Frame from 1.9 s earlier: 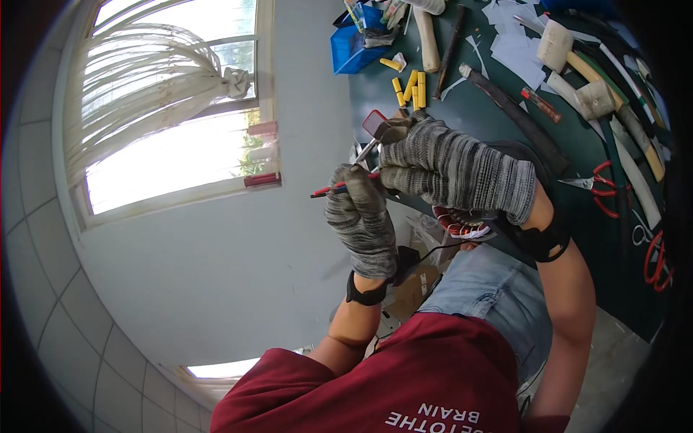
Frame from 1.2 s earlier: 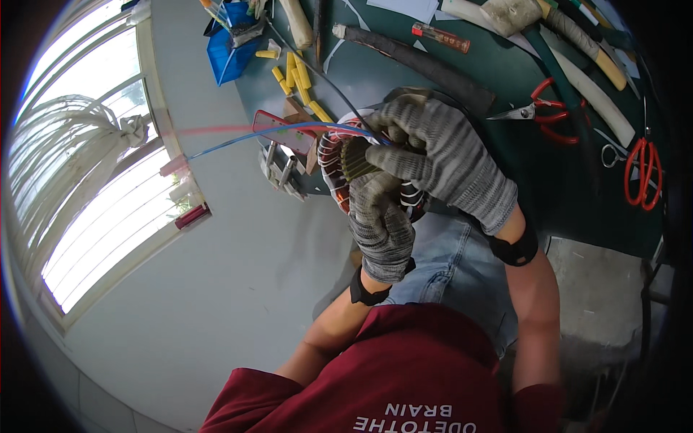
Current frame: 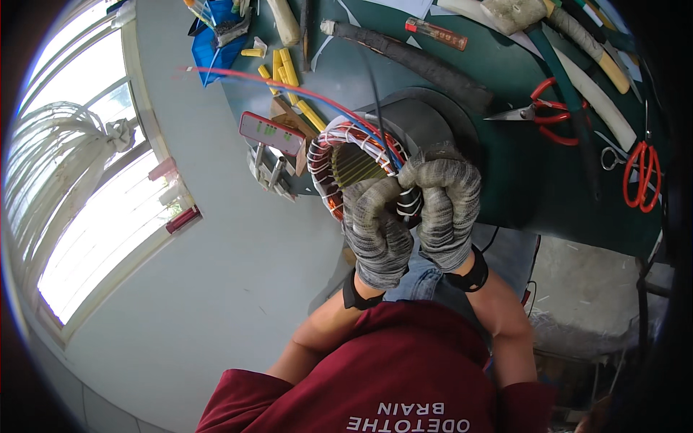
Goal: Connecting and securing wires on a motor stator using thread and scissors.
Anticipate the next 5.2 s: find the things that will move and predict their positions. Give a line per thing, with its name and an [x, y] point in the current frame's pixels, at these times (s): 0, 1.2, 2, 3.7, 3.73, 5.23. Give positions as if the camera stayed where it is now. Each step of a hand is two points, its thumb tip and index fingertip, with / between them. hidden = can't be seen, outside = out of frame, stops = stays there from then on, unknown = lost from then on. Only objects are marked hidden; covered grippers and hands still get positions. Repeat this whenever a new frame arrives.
copper-wound motor stator with red, blue and black leads: [370, 165] [367, 175] [361, 161] [392, 168] [389, 169] [378, 179]
left hand: [389, 203]/[395, 190] [374, 191]/[379, 170] [375, 157]/[362, 128] [439, 212]/[419, 198] [439, 212]/[419, 198] [418, 238]/[405, 214]
right hand: [425, 182]/[416, 174] [377, 157]/[390, 142] [383, 166]/[392, 150] [449, 204]/[438, 189] [442, 209]/[431, 195] [448, 199]/[440, 182]

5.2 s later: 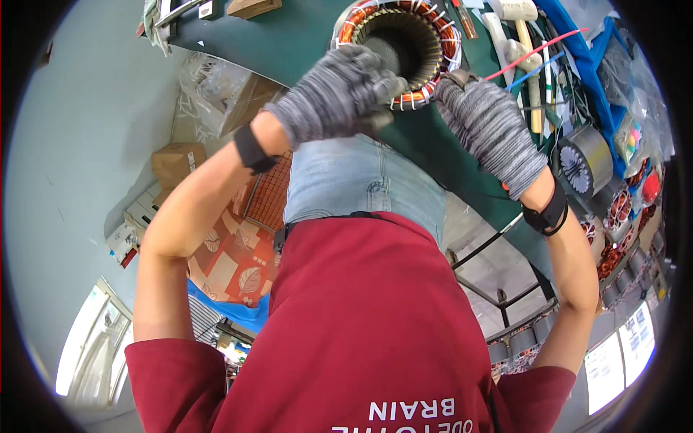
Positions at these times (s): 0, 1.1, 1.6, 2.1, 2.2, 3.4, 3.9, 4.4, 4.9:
left hand: [394, 118]/[415, 90] [409, 119]/[408, 84] [362, 114]/[378, 90] [348, 99]/[366, 89] [349, 98]/[367, 90] [353, 100]/[373, 93] [353, 103]/[374, 93] [353, 106]/[370, 97] [360, 104]/[376, 97]
right hand: [447, 101]/[445, 88] [491, 78]/[480, 67] [472, 57]/[469, 50] [468, 64]/[467, 56] [470, 66]/[468, 57] [469, 65]/[465, 58] [453, 72]/[464, 56] [453, 53]/[455, 37] [455, 52]/[458, 43]

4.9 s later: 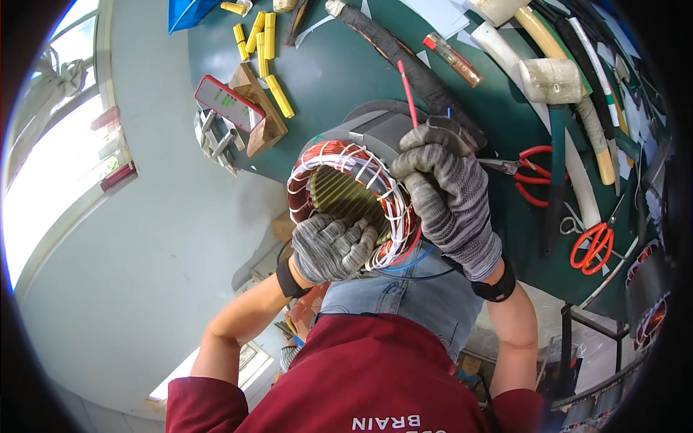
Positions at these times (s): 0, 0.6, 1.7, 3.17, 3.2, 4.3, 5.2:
copper-wound motor stator with red, blue and black leads: [357, 193] [359, 190] [355, 191] [360, 191] [359, 190] [352, 195] [355, 207]
left hand: [360, 240]/[369, 233] [358, 242]/[368, 237] [363, 244]/[366, 237] [359, 241]/[369, 232] [360, 241]/[369, 233] [362, 242]/[371, 234] [396, 244]/[356, 189]
right hand: [411, 175]/[406, 162] [429, 188]/[425, 186] [406, 171]/[403, 166] [399, 158]/[394, 136] [406, 159]/[403, 140] [391, 167]/[384, 159] [546, 216]/[545, 186]

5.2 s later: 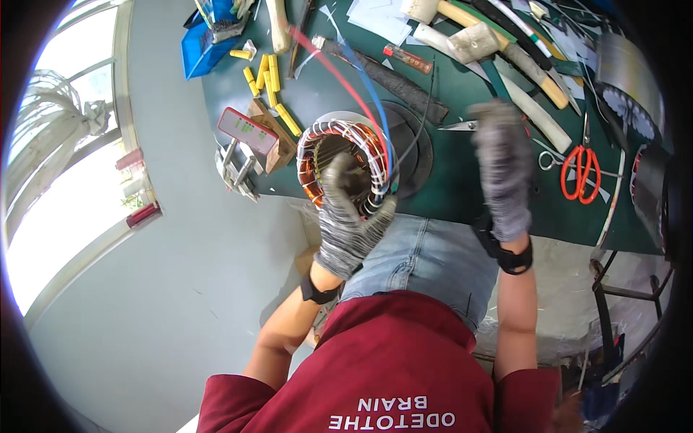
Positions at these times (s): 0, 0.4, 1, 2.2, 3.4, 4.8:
copper-wound motor stator with red, blue and black leads: [349, 162] [384, 188] [373, 182] [357, 182] [344, 189] [401, 154]
left hand: [390, 198]/[349, 153] [381, 162]/[355, 129] [361, 159]/[362, 156] [332, 192]/[335, 179] [221, 231]/[231, 192] [333, 144]/[347, 137]
right hand: [486, 123]/[476, 103] [386, 142]/[377, 115] [376, 156]/[376, 144] [355, 195]/[339, 172] [489, 152]/[486, 121] [466, 151]/[454, 143]

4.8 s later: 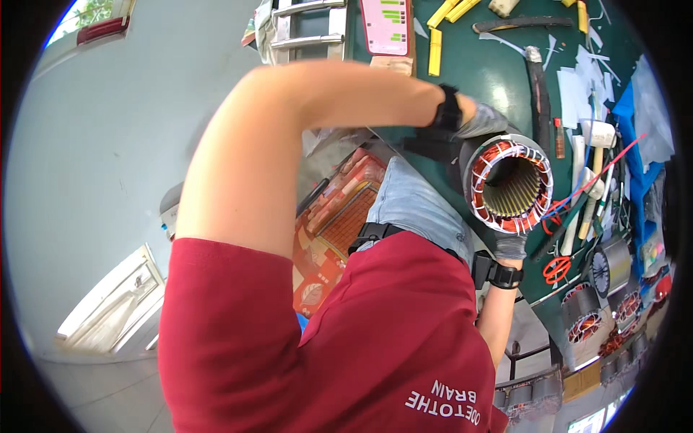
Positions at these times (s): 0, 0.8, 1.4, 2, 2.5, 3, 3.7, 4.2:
copper-wound motor stator with red, blue and black leads: [508, 184] [508, 282] [490, 373] [467, 387] [430, 403] [459, 410] [491, 402] [492, 400]
left hand: [491, 141]/[495, 140] [541, 271]/[543, 264] [520, 371]/[513, 368] [488, 378]/[489, 378] [446, 402]/[448, 399] [467, 406]/[470, 402] [493, 404]/[497, 400] [482, 401]/[486, 397]
right hand: [528, 209]/[522, 196] [530, 276]/[530, 271] [483, 374]/[491, 370] [454, 390]/[463, 387] [419, 401]/[427, 397] [457, 410]/[461, 407] [501, 398]/[501, 396] [494, 390]/[495, 388]

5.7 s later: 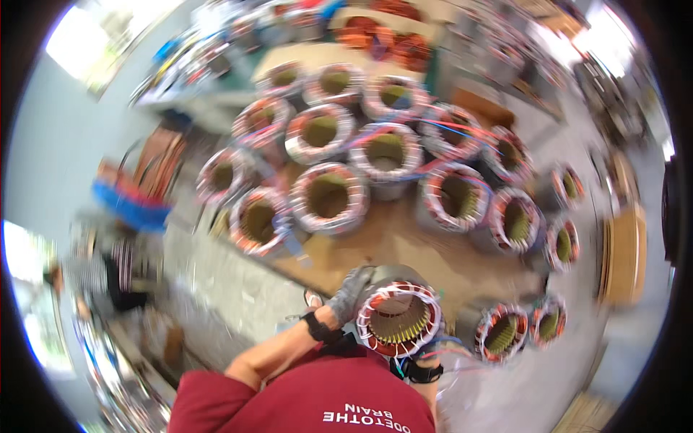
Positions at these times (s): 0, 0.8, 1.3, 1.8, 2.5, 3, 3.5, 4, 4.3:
copper-wound motor stator with leads and green ties: [397, 314] [170, 286] [142, 204] [143, 130] [166, 79] [163, 76] stops
left hand: [373, 288]/[375, 271] [174, 287]/[170, 275] [131, 207]/[143, 202] [138, 130]/[145, 128] [164, 83]/[166, 81] [164, 80]/[169, 79] [149, 76]/[152, 79] [117, 44]/[119, 44] [145, 77]/[149, 78]
right hand: [419, 324]/[412, 323] [194, 272]/[192, 270] [171, 190]/[169, 197] [166, 126]/[166, 127] [185, 73]/[185, 77] [173, 70]/[173, 72] [177, 79]/[179, 80] [200, 89]/[202, 89] [197, 107]/[199, 109]

